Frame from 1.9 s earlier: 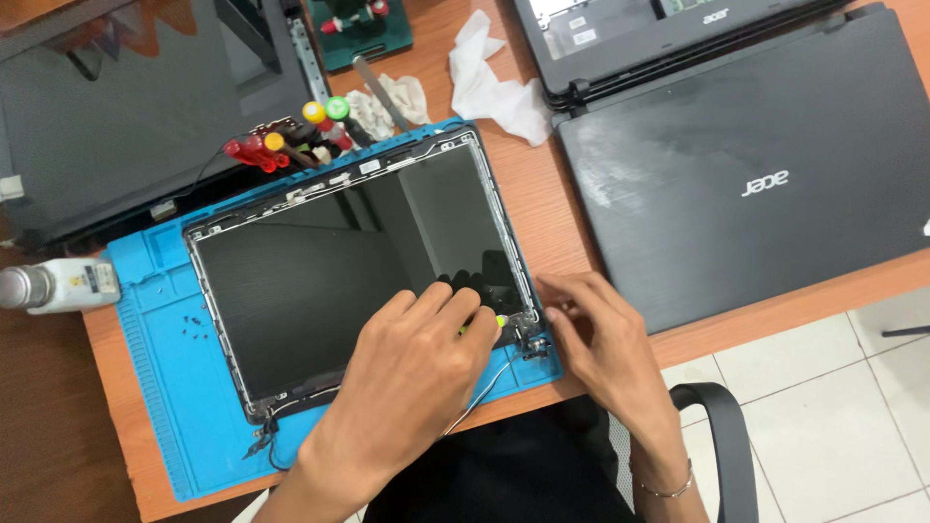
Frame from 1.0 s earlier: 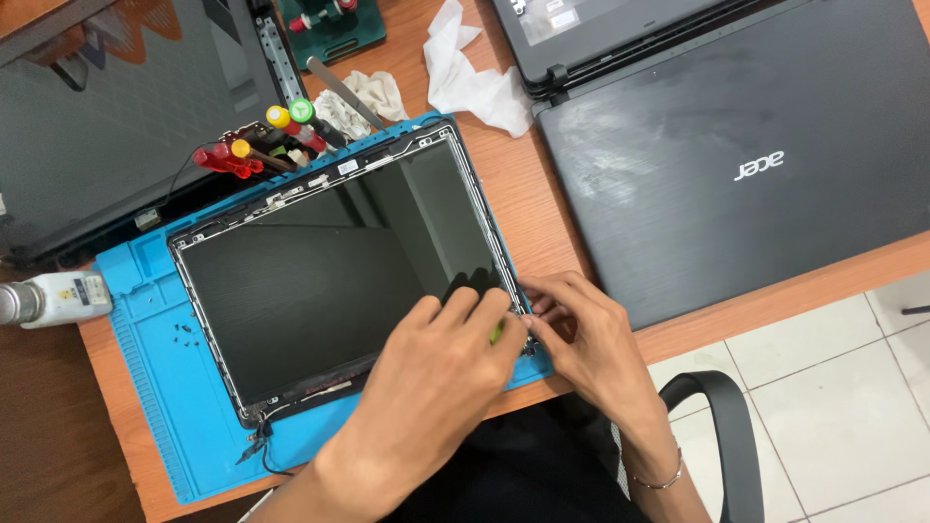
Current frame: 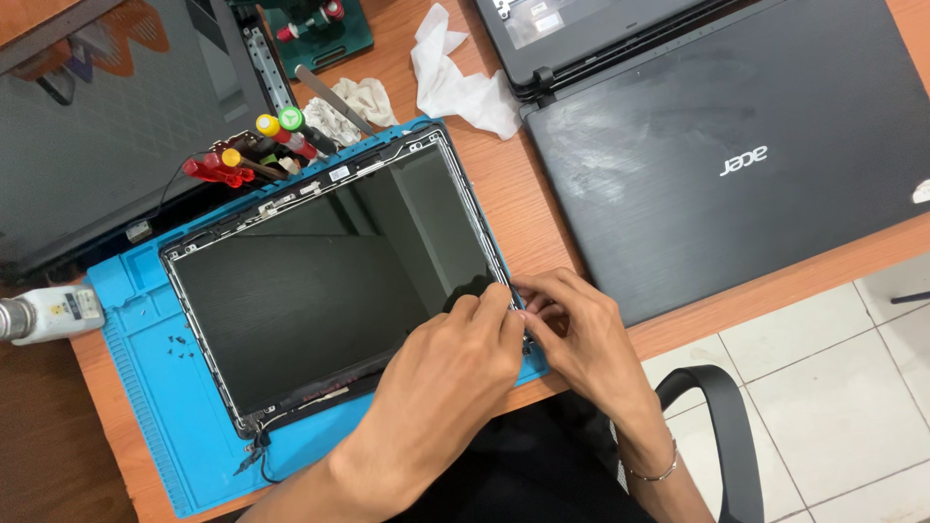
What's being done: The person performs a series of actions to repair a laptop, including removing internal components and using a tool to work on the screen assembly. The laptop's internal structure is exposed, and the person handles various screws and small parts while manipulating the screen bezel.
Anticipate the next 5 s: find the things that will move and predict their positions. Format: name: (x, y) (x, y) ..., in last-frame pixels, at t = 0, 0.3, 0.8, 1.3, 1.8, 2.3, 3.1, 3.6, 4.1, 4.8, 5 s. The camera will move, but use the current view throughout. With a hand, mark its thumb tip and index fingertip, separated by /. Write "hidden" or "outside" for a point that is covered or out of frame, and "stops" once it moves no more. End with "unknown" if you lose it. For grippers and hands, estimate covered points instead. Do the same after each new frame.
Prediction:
left hand: (495, 343)/(492, 327) (494, 348)/(494, 326) (499, 349)/(498, 329) (494, 343)/(487, 328) (482, 342)/(480, 325) (488, 337)/(483, 319) (510, 342)/(506, 326) (482, 338)/(482, 316) (479, 329)/(477, 312) (510, 330)/(507, 333) (499, 326)/(495, 330)

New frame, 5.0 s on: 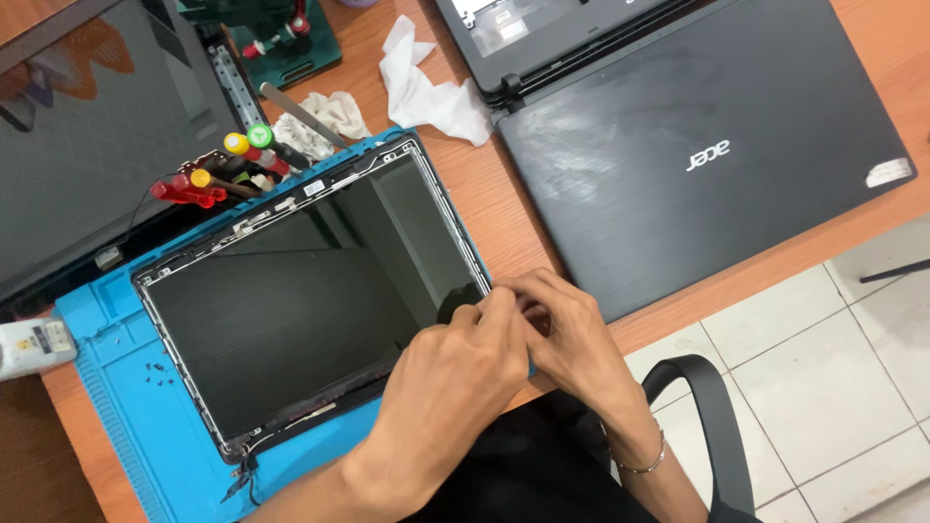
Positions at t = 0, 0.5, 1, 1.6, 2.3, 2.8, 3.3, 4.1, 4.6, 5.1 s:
lime green precision screwdriver: hidden hidden hidden hidden hidden (484, 333) hidden hidden (471, 331) (259, 425)
left hand: (479, 335)/(475, 340) (495, 331)/(486, 340) (479, 336)/(477, 329) (460, 361)/(471, 339) (455, 361)/(465, 331) (475, 354)/(472, 334) (463, 364)/(472, 339) (470, 350)/(465, 337) (473, 346)/(444, 353) (252, 442)/(235, 427)
right hand: (500, 316)/(495, 288) (501, 322)/(495, 288) (508, 318)/(498, 288) (502, 319)/(491, 284) (499, 319)/(491, 285) (499, 319)/(492, 283) (502, 319)/(494, 283) (499, 321)/(491, 287) (500, 321)/(491, 286) (384, 351)/(366, 318)

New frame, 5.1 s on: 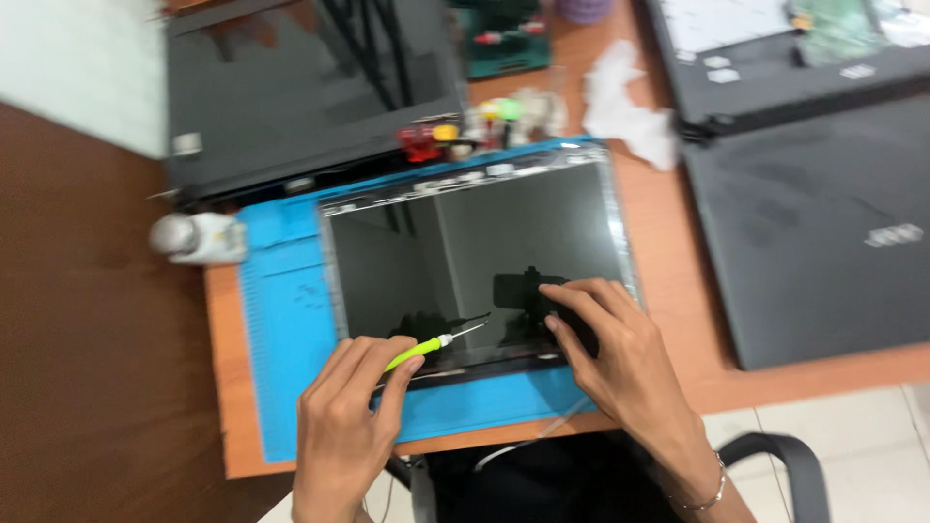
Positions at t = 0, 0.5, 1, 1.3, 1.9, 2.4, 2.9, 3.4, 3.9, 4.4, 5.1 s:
lime green precision screwdriver: (423, 349) (247, 363) (241, 357) (236, 360) (287, 328) (310, 323) (333, 324) (322, 315) (265, 298) (236, 261) (233, 261)
laptop screen assembly without bezel: (477, 266) (477, 266) (477, 266) (477, 266) (477, 266) (484, 265) (512, 272) (524, 267) (490, 254) (473, 246) (480, 241)
left hand: (413, 361)/(404, 343) (241, 375)/(236, 362) (237, 367)/(232, 355) (228, 370)/(224, 362) (268, 339)/(301, 333) (296, 334)/(333, 340) (318, 337)/(347, 331) (307, 331)/(337, 327) (260, 304)/(253, 302) (236, 263)/(222, 265) (239, 265)/(221, 265)
right hand: (551, 320)/(548, 285) (328, 338)/(313, 298) (300, 347)/(280, 307) (313, 344)/(290, 308) (521, 254)/(538, 199) (583, 264)/(612, 205) (612, 262)/(646, 220) (581, 262)/(609, 200) (368, 255)/(356, 209) (318, 262)/(301, 227) (334, 242)/(331, 183)

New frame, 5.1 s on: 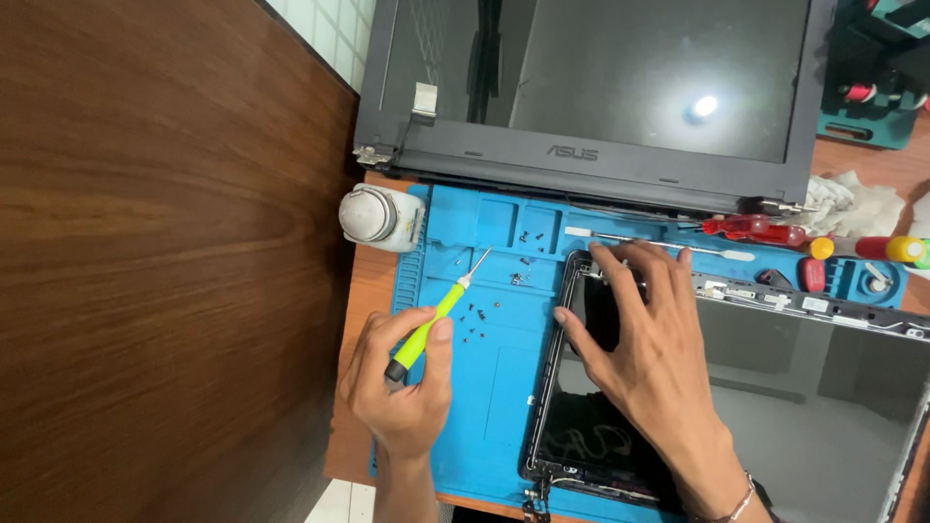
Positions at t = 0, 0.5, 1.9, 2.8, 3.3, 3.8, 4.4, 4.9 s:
lime green precision screwdriver: (440, 309) (436, 311) (515, 319) (526, 377) (556, 413) (517, 384) (503, 325) (504, 343)
laptop screen assembly without bezel: (738, 392) (744, 398) (747, 417) (754, 427) stops
left hand: (445, 316)/(424, 310) (442, 312)/(422, 309) (519, 329)/(507, 316) (506, 373)/(499, 366) (533, 408)/(526, 402) (505, 385)/(498, 378) (500, 330)/(493, 319) (496, 346)/(494, 337)
right hand: (561, 318)/(596, 246) (558, 329)/(608, 258) (582, 336)/(622, 271) (629, 378)/(633, 356) (667, 413)/(678, 400) (652, 386)/(656, 368) (596, 305)/(600, 288) (575, 320)/(583, 297)

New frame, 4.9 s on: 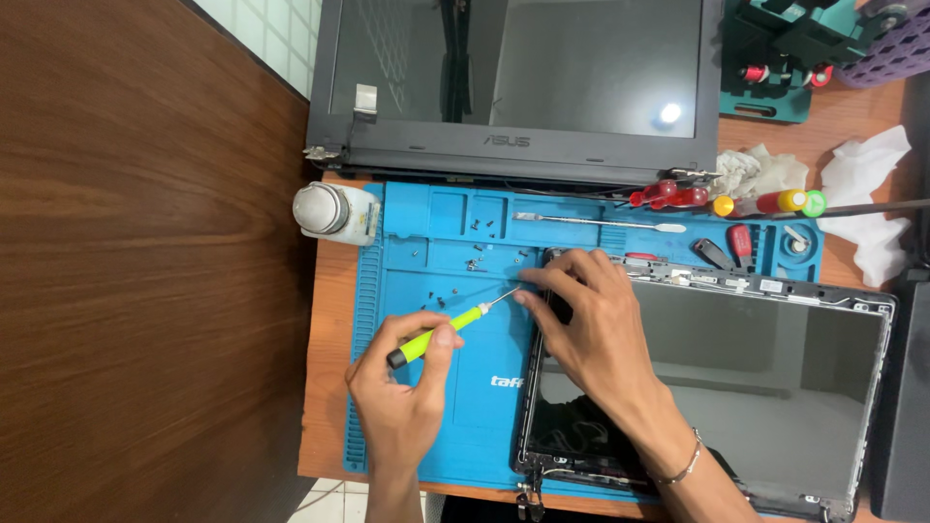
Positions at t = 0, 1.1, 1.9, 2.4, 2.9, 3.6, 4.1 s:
lime green precision screwdriver: (453, 325) (501, 379) (529, 373) (539, 370) (532, 363) (527, 353) (507, 337)
laptop screen assembly without bezel: (703, 382) (703, 382) (691, 387) (688, 393) (688, 391) (697, 396) (689, 396)
left hand: (445, 328)/(444, 321) (492, 374)/(484, 373) (510, 386)/(514, 369) (515, 387)/(522, 368) (505, 380)/(514, 363) (502, 370)/(513, 352) (482, 355)/(496, 338)
right hand: (519, 299)/(525, 277) (581, 356)/(585, 339) (839, 443)/outside (821, 447)/(928, 414) (820, 436)/outside (799, 425)/(919, 388) (823, 418)/outside

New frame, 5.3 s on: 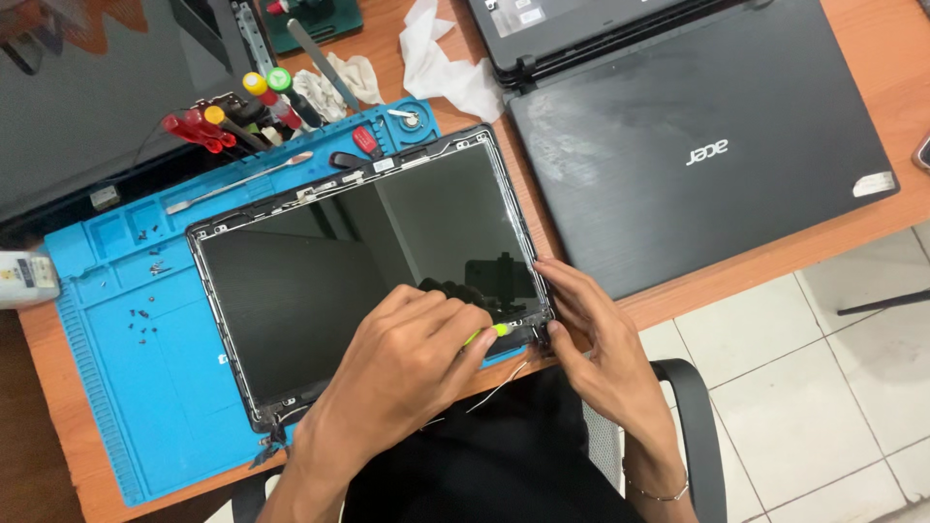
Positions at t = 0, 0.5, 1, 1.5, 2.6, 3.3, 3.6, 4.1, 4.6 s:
lime green precision screwdriver: (488, 334) (535, 314) (545, 314) (534, 321) (181, 416) (60, 422) (45, 417) (61, 421) (65, 428)
left hand: (491, 340)/(479, 333) (533, 323)/(517, 320) (542, 342)/(551, 325) (507, 343)/(512, 327) (191, 418)/(177, 408) (52, 431)/(49, 431) (36, 425)/(36, 425) (47, 426)/(46, 434) (43, 436)/(47, 440)
right hand: (553, 325)/(537, 264) (558, 338)/(548, 265) (555, 334)/(549, 267) (549, 332)/(537, 293) (270, 367)/(272, 356) (130, 344)/(128, 332) (122, 336)/(117, 325) (129, 332)/(110, 313) (127, 364)/(108, 331)

